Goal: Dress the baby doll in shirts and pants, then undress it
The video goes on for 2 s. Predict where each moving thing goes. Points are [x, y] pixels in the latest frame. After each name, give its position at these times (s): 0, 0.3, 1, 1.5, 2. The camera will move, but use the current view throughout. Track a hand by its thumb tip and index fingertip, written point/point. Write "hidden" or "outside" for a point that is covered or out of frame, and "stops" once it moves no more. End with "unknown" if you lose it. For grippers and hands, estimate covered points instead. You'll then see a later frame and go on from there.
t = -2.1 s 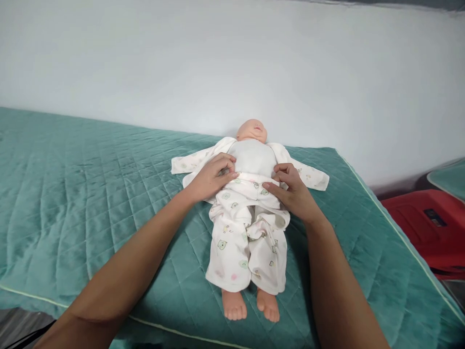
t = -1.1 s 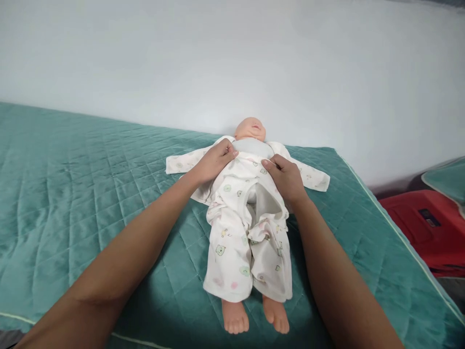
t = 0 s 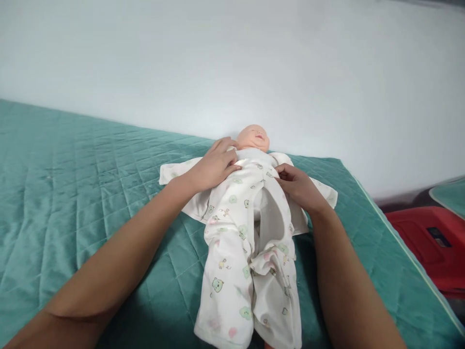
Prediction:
white patterned baby pants: [249, 247] [249, 243] [251, 236] [251, 233] [249, 229]
left hand: [242, 165]/[231, 168] [239, 161]/[228, 165] [236, 151]/[231, 156] [235, 151]/[243, 148] [234, 164]/[240, 154]
right hand: [270, 176]/[274, 178] [270, 170]/[273, 179] [269, 157]/[277, 169] [269, 157]/[267, 153] [267, 162]/[257, 156]

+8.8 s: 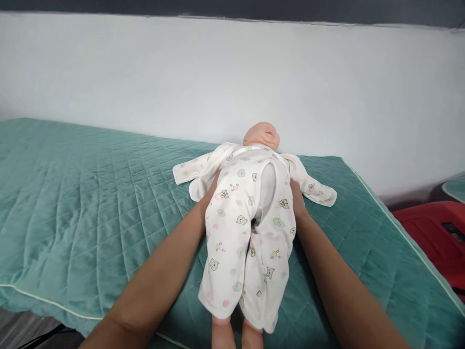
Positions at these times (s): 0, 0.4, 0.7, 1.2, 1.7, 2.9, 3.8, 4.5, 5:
baby doll: [259, 163] [256, 165] [255, 165] [255, 165] [255, 164] [254, 166] [256, 173] stops
white patterned baby pants: [249, 228] [255, 226] [253, 224] [253, 227] [252, 225] [251, 223] [250, 229] [252, 237] [254, 226]
right hand: [274, 185]/[272, 188] [279, 179]/[275, 176] [290, 174]/[287, 172] [268, 156]/[270, 164] [268, 161]/[269, 165] [270, 164]/[259, 156] [275, 278]/[262, 258] [240, 315]/[245, 330] [280, 294]/[275, 282]

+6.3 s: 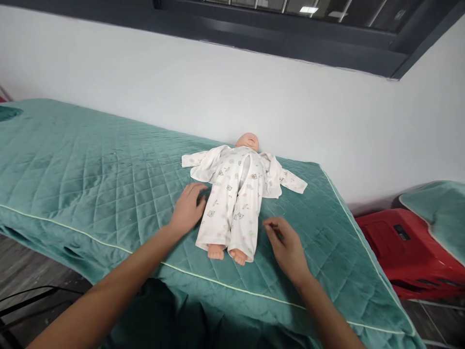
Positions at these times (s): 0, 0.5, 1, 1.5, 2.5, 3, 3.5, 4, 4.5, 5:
white patterned baby pants: [235, 204] [237, 203] [240, 197] [243, 198] [239, 203] stops
white patterned baby shirt: [213, 162] [213, 162] [213, 162] [213, 162] [213, 162] [217, 164] [244, 169] [250, 171] [243, 164] [242, 164]
left hand: [205, 197]/[210, 191] [228, 189]/[231, 181] [229, 189]/[233, 186] [230, 185]/[231, 185] [209, 196]/[218, 200] [206, 179]/[208, 175] [204, 179]/[207, 178] [204, 176]/[194, 172] [213, 164]/[212, 172] [236, 146]/[237, 149]
right hand: [267, 226]/[262, 226] [255, 196]/[252, 191] [249, 190]/[249, 188] unknown

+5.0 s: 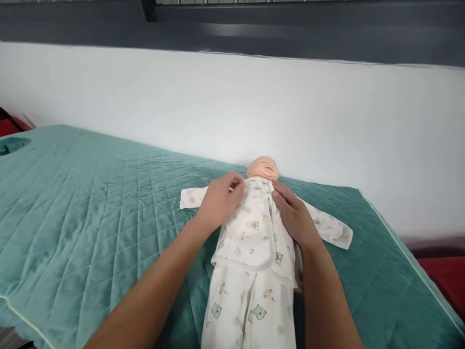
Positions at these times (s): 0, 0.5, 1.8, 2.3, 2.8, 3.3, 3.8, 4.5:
left hand: [246, 187]/[248, 189] [264, 181]/[265, 186] [263, 185]/[265, 181] [265, 181]/[268, 179] [272, 184]/[269, 179] [263, 188]/[270, 181] [260, 187]/[271, 185] [262, 181]/[268, 182]

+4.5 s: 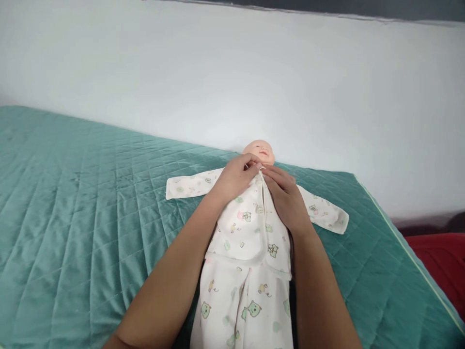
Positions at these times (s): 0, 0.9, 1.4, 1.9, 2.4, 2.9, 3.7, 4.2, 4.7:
left hand: [258, 166]/[264, 167] [250, 165]/[260, 164] [253, 162]/[261, 160] [249, 179]/[256, 181] [255, 185]/[257, 187] [260, 183]/[261, 189] [254, 186]/[262, 182] [247, 189]/[251, 188] [258, 217]/[259, 219]
right hand: [266, 175]/[256, 172] [267, 177]/[260, 175] [276, 175]/[277, 183] [260, 191]/[266, 194] [264, 189]/[265, 188] [266, 186]/[266, 184] [257, 196]/[261, 186] [257, 215]/[267, 208] [264, 215]/[274, 232]

